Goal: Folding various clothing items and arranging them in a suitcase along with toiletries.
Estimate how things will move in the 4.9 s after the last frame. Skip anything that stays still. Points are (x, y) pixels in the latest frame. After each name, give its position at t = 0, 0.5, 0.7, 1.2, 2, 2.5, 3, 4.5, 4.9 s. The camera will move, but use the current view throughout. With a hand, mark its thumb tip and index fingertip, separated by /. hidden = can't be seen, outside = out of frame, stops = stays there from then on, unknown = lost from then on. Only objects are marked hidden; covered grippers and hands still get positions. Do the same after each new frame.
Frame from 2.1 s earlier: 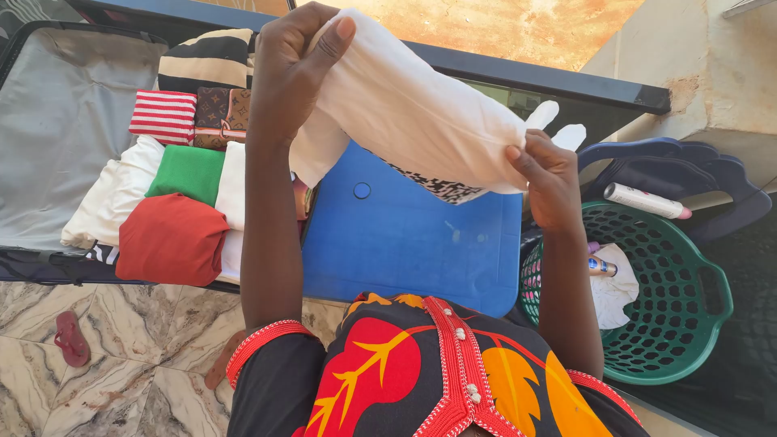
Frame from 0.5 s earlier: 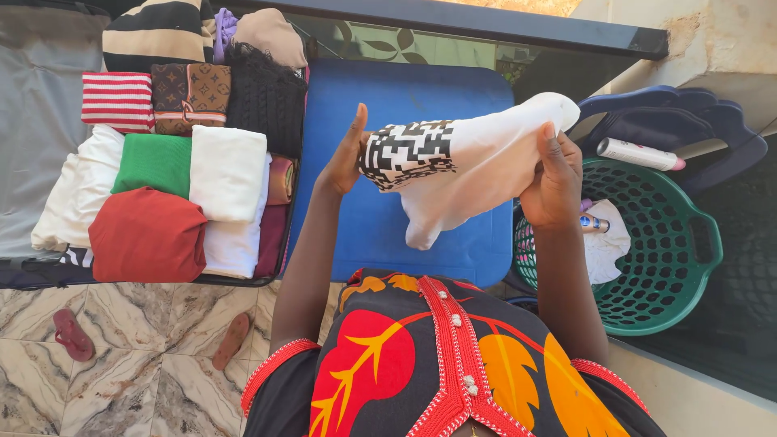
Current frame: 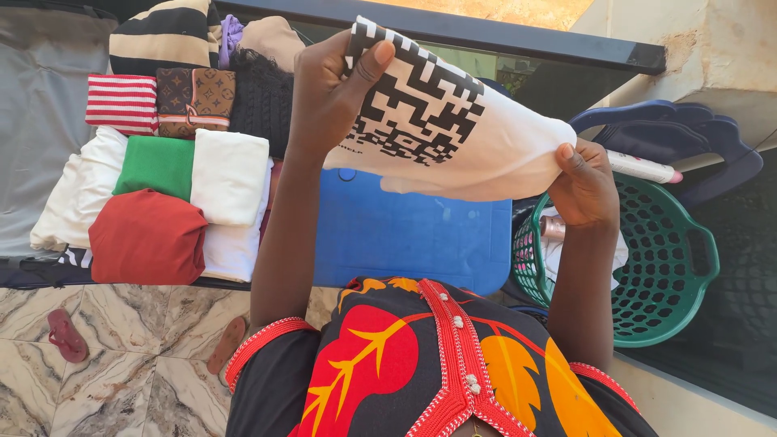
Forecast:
white T-shirt with black QR code print: (447, 131) (431, 153) (451, 152) (467, 186) (455, 181) (452, 89) (409, 190) (412, 192) (414, 175)
left hand: (389, 52)/(395, 62) (354, 49)/(360, 70) (362, 77)/(368, 87) (386, 169)/(381, 149) (374, 160)/(376, 145) (372, 108)/(377, 99) (360, 262)/(365, 259) (437, 197)/(441, 183) (443, 203)/(448, 199)
right hand: (569, 147)/(538, 140) (526, 185)/(526, 145) (550, 190)/(541, 153) (565, 200)/(606, 125) (545, 175)/(547, 149) (532, 100)/(543, 89) (455, 251)/(455, 246) (452, 225)/(469, 213) (440, 215)/(452, 203)

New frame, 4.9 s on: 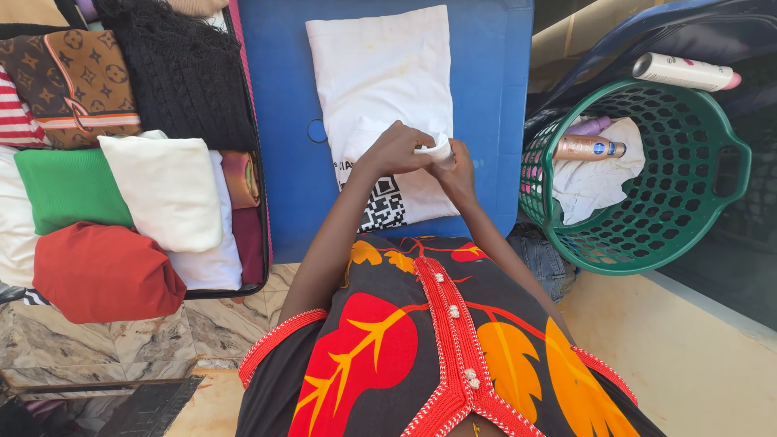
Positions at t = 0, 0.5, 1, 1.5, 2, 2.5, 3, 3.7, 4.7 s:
white T-shirt with black QR code print: (384, 112) (387, 127) (391, 114) (392, 112) (389, 108) (388, 107) (389, 111) (392, 114) (390, 108)
left hand: (425, 157)/(432, 145) (364, 148)/(366, 139) (357, 117)/(357, 97) (350, 86)/(326, 70) (342, 88)/(328, 92) (350, 81)/(339, 69) (344, 68)/(337, 59) (343, 68)/(330, 56) (356, 160)/(361, 143)
right hand: (423, 162)/(438, 142) (438, 165)/(423, 147) (440, 137)/(426, 120) (429, 105)/(430, 99) (429, 103)/(428, 94) (430, 102)/(429, 95) (432, 94)/(432, 86) (435, 93)/(435, 91) (434, 146)/(435, 124)

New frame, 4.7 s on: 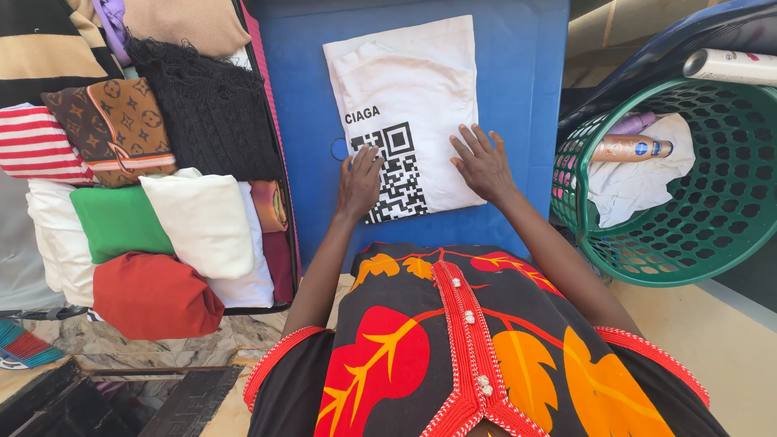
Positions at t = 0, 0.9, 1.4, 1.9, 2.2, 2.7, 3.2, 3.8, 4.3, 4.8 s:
white T-shirt with black QR code print: (407, 119) (421, 168) (424, 176) (424, 170) (423, 170) (425, 171) (423, 171) (422, 171) (425, 182) (426, 168)
left hand: (372, 174)/(377, 156) (379, 230)/(382, 222) (364, 158)/(369, 167) (358, 151)/(361, 151) (355, 148)/(358, 150) (357, 153)/(348, 149) (394, 173)/(387, 145) (362, 189)/(368, 162) (363, 186)/(364, 174) (382, 170)/(373, 164)
right hand: (453, 160)/(454, 136) (487, 210)/(485, 205) (478, 156)/(479, 147) (472, 140)/(478, 130) (469, 136)/(481, 130) (474, 140)/(491, 122) (449, 163)/(450, 140) (484, 179)/(464, 158) (483, 195)/(477, 173) (480, 171)/(481, 174)

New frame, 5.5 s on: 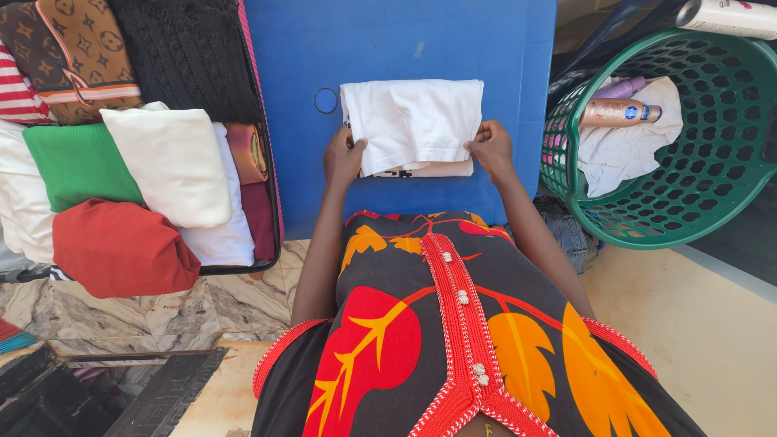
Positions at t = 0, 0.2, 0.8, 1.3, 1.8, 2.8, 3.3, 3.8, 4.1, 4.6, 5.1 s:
white T-shirt with black QR code print: (412, 127) (412, 128) (415, 133) (419, 137) (440, 138) (446, 135) (441, 135) (440, 145) (430, 171) (431, 195) (310, 239)
left hand: (366, 139)/(353, 143) (356, 138)/(347, 140) (361, 145)/(343, 130) (408, 148)/(390, 113) (468, 156)/(454, 128) (457, 178)/(461, 131) (458, 181)/(462, 132) (434, 140)/(410, 108) (386, 129)/(412, 139) (373, 171)/(399, 149) (286, 220)/(293, 193)
right hand: (464, 142)/(475, 130) (471, 146)/(477, 129) (420, 125)/(434, 96) (428, 109)/(411, 101) (488, 108)/(459, 120) (479, 103)/(497, 106) (475, 99)/(493, 101) (478, 107)/(474, 108) (466, 119)/(453, 117) (457, 124)/(442, 121) (305, 225)/(321, 207)

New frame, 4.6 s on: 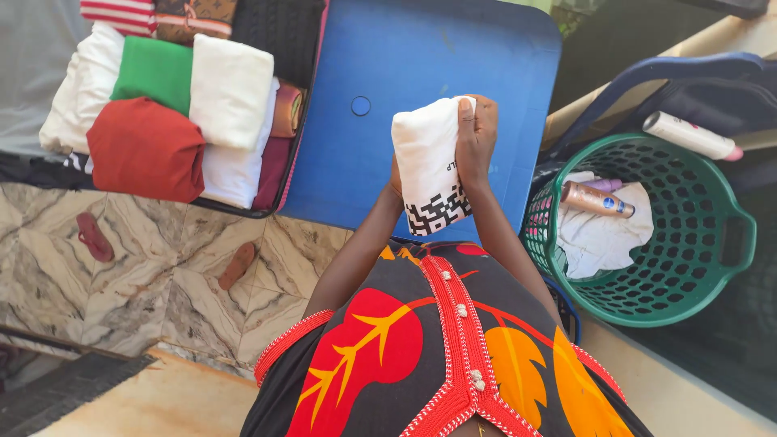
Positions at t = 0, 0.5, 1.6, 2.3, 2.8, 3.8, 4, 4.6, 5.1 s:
white T-shirt with black QR code print: (433, 165) (333, 173) (246, 182) (222, 169) (225, 176) (220, 162) (218, 168) (222, 164) (220, 159)
left hand: (394, 135)/(417, 129) (314, 152)/(327, 134) (185, 175)/(204, 171) (155, 171)/(175, 168) (168, 190)/(184, 182) (178, 192)/(177, 189) (180, 196)/(180, 191) (186, 194)/(187, 191) (182, 187)/(174, 184)
right hand: (466, 101)/(455, 105) (333, 147)/(345, 153) (193, 186)/(229, 165) (202, 136)/(212, 133) (198, 142)/(208, 134) (173, 131)/(184, 109) (167, 130)/(167, 121) (181, 123)/(177, 115) (183, 119)/(181, 112)

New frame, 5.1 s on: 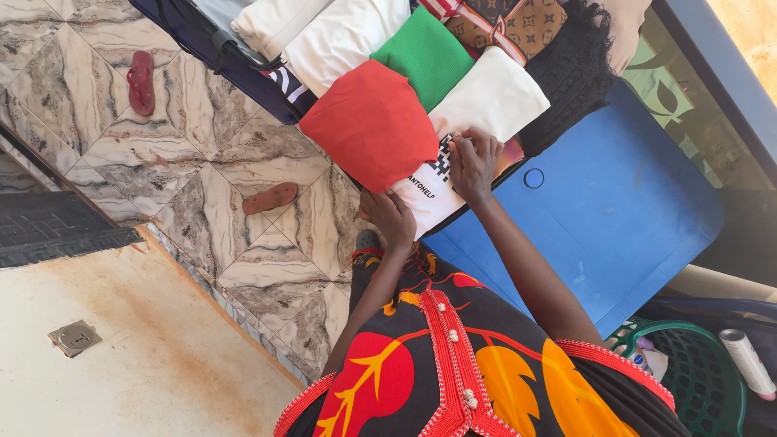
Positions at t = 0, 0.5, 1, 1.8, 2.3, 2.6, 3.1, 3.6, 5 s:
left hand: (390, 191)/(379, 180) (395, 189)/(381, 173) (375, 205)/(349, 191) (426, 203)/(410, 171) (437, 226)/(435, 194) (441, 235)/(438, 204) (571, 325)/(574, 322) (619, 401)/(615, 397) (619, 375)/(613, 371)
right hand: (451, 144)/(455, 137) (454, 145)/(457, 139) (466, 143)/(471, 134) (435, 173)/(447, 140) (454, 191)/(472, 161) (492, 249)/(501, 228) (610, 367)/(586, 347) (631, 436)/(623, 428) (535, 375)/(537, 372)

